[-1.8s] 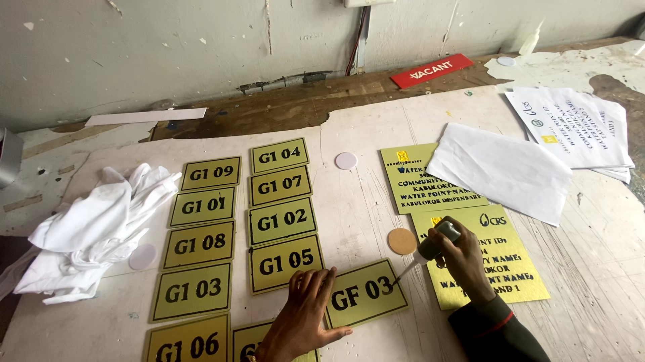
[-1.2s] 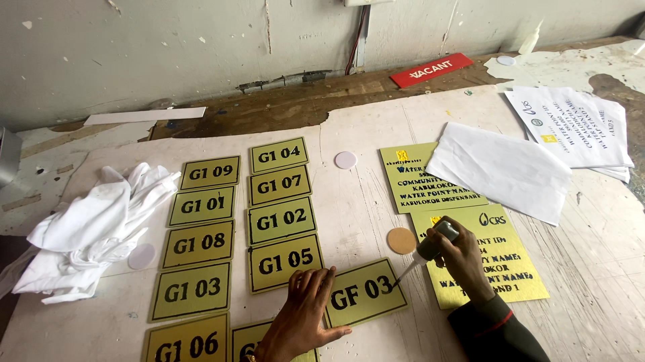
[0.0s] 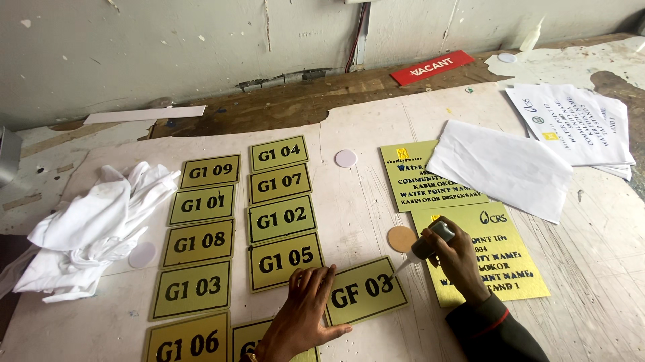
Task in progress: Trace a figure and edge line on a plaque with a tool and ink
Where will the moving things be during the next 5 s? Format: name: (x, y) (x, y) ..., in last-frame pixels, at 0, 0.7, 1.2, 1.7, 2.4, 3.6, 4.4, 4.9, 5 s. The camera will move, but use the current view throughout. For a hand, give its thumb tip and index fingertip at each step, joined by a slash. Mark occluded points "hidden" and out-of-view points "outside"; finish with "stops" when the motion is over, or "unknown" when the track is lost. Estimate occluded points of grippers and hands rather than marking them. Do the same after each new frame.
dark ink squeeze bottle with needle tip: (429, 241) (430, 242) (434, 240) (429, 241) (421, 233) (375, 250) (374, 251) (378, 249) (378, 248)
left hand: (354, 331)/(334, 267) (354, 331)/(334, 267) (353, 331)/(334, 267) (354, 331)/(335, 266) (354, 333)/(330, 260) (346, 337)/(320, 260) stops
right hand: (425, 233)/(428, 240) (424, 234)/(428, 240) (429, 233)/(432, 239) (424, 233)/(430, 241) (425, 222)/(427, 230) (371, 245)/(377, 247) (370, 249)/(375, 249) (374, 246)/(381, 249) (375, 246)/(382, 248)

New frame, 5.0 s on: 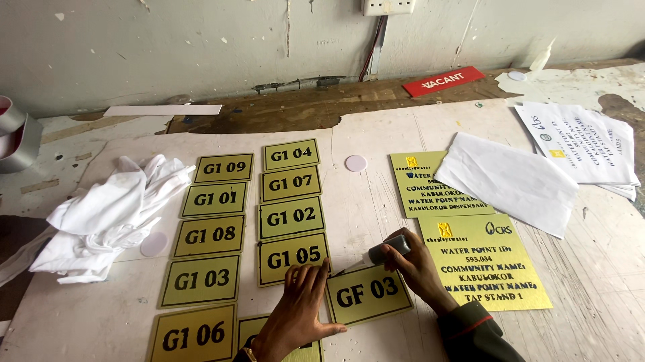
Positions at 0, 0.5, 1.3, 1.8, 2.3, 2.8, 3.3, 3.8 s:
dark ink squeeze bottle with needle tip: (386, 250) (393, 249) (405, 243) (409, 243) (415, 240) (419, 238) (425, 237) (434, 234)
right hand: (383, 248)/(389, 250) (390, 245)/(393, 248) (402, 239)/(405, 242) (406, 236)/(410, 241) (410, 235)/(417, 239) (415, 231)/(421, 238) (421, 230)/(426, 236) (430, 227)/(436, 232)

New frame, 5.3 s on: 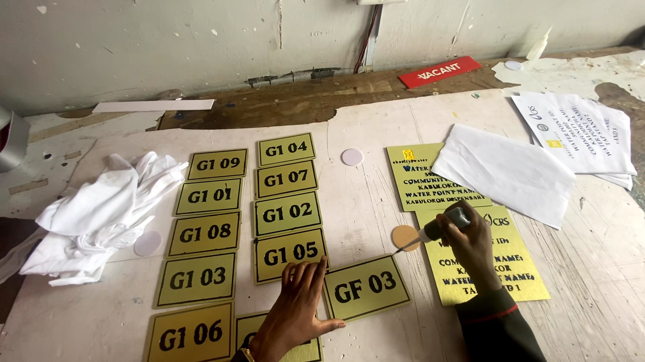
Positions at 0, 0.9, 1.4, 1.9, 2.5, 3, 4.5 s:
dark ink squeeze bottle with needle tip: (442, 225) (443, 231) (442, 235) (443, 238) (443, 241) (440, 245) (432, 250)
right hand: (437, 218)/(442, 222) (438, 225)/(443, 228) (435, 228)/(442, 232) (437, 232)/(443, 236) (435, 236)/(442, 241) (432, 241)/(437, 243) (429, 248)/(429, 248)

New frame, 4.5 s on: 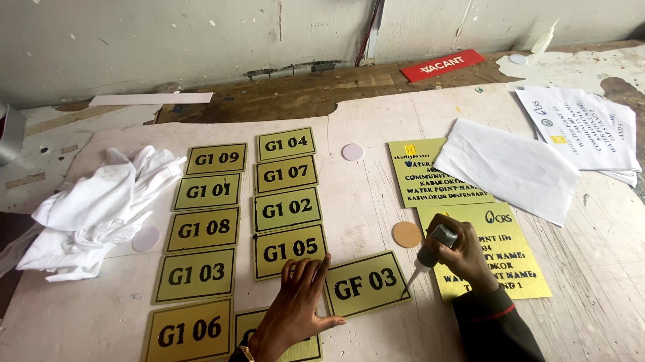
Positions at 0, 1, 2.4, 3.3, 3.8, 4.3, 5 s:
dark ink squeeze bottle with needle tip: (434, 247) (416, 254) (402, 267) (407, 270) (394, 276) (396, 277) (389, 281)
right hand: (431, 245)/(431, 246) (411, 252)/(414, 253) (393, 263)/(398, 261) (399, 267)/(402, 263) (383, 274)/(389, 268) (386, 275)/(389, 269) (380, 282)/(383, 273)

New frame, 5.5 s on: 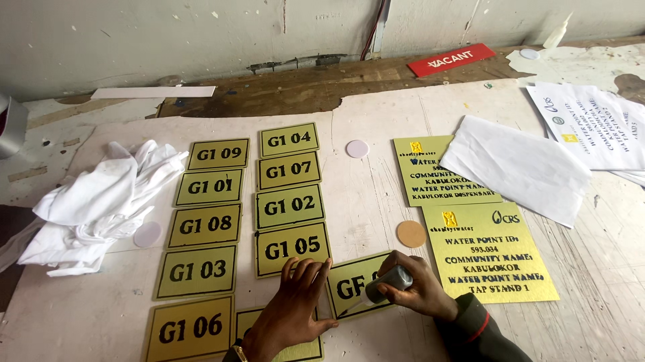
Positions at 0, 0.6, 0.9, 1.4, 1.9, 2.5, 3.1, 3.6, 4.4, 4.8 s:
dark ink squeeze bottle with needle tip: (386, 285) (386, 282) (386, 282) (385, 277) (383, 273) (383, 273) (390, 265) (389, 257) (418, 241) (438, 228)
right hand: (377, 287)/(381, 276) (376, 280)/(383, 275) (377, 281)/(382, 275) (376, 279)/(382, 269) (376, 276)/(382, 266) (376, 277)/(383, 265) (382, 268)/(390, 257) (383, 258)/(391, 250) (412, 237)/(418, 235) (439, 221)/(439, 227)

